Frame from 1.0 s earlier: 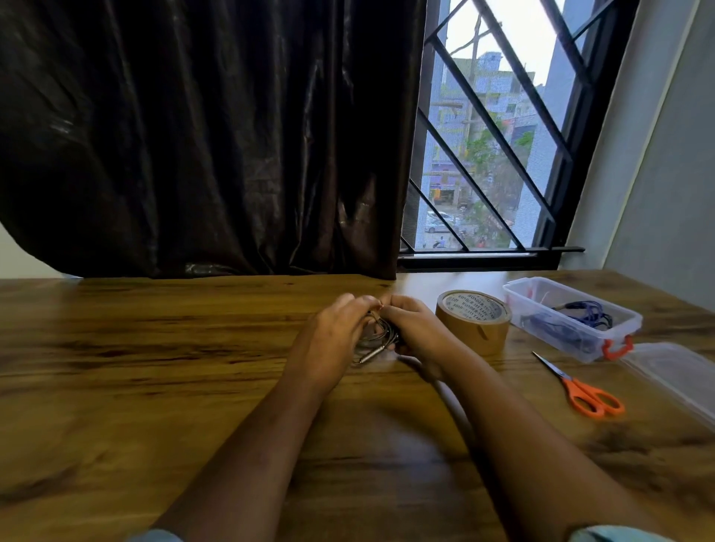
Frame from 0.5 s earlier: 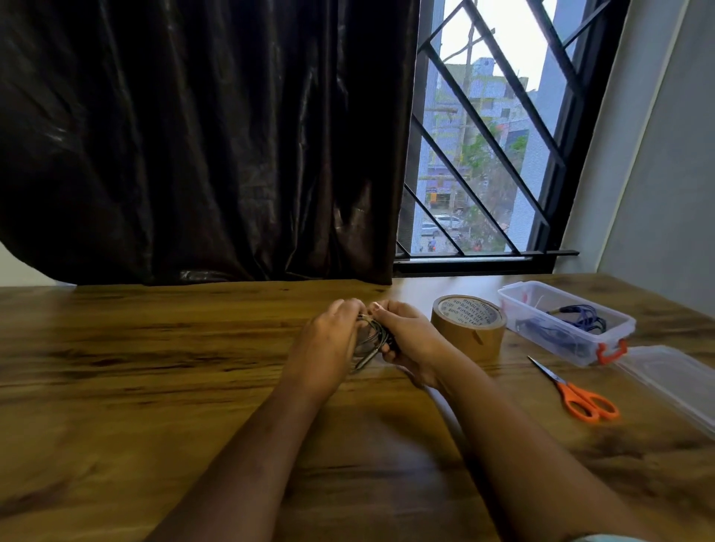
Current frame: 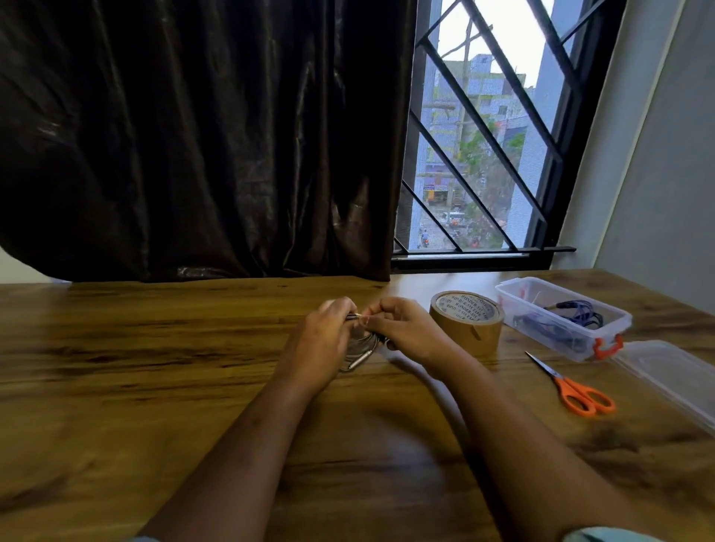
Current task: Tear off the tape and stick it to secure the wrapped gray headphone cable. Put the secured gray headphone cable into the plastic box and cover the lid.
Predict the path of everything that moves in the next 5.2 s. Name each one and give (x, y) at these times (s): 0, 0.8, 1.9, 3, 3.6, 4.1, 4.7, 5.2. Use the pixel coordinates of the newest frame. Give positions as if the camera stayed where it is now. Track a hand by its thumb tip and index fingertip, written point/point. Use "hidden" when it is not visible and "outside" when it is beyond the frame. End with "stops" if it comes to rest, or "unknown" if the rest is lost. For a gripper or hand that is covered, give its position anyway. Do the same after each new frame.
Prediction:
coiled gray headphone cable: (360, 343) (354, 345) (371, 349) (553, 285) (555, 307) (553, 307) hidden hidden
clear plastic box lid: (671, 377) (671, 377) (671, 377) (671, 377) (671, 377) (676, 386) (572, 302) (562, 296)
left hand: (352, 317)/(358, 311) (361, 323)/(361, 318) (358, 339)/(353, 329) (535, 261)/(526, 263) (533, 277)/(529, 274) (518, 286)/(508, 274) (511, 273)/(512, 284) (511, 290)/(512, 288)
right hand: (361, 320)/(359, 321) (360, 324)/(359, 318) (380, 330)/(392, 322) (575, 267)/(585, 257) (611, 297)/(584, 291) (632, 395)/(656, 367) (553, 312)/(587, 276) (540, 312)/(584, 280)

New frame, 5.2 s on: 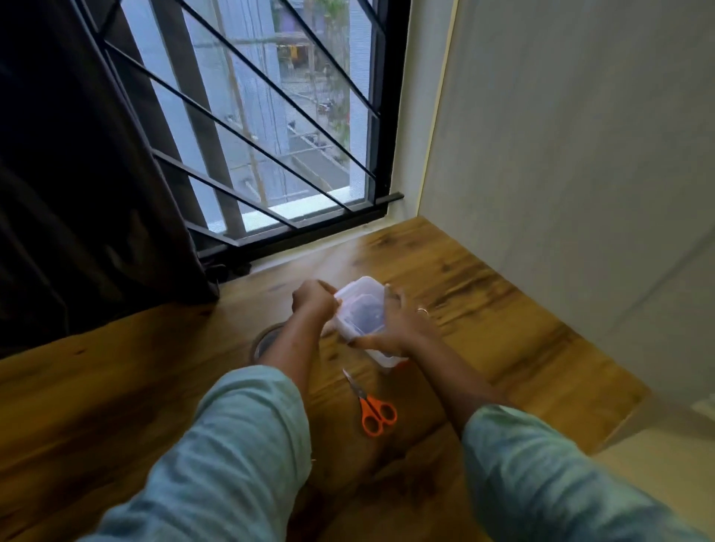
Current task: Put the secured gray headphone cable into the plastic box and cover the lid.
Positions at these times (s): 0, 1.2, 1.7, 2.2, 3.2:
clear plastic box lid: (366, 316) (375, 325) (376, 318) (376, 318) (358, 300)
left hand: (333, 298)/(335, 293) (7, 125)/outside (307, 271)/(304, 274) (354, 299)/(346, 299) (241, 290)/(245, 293)

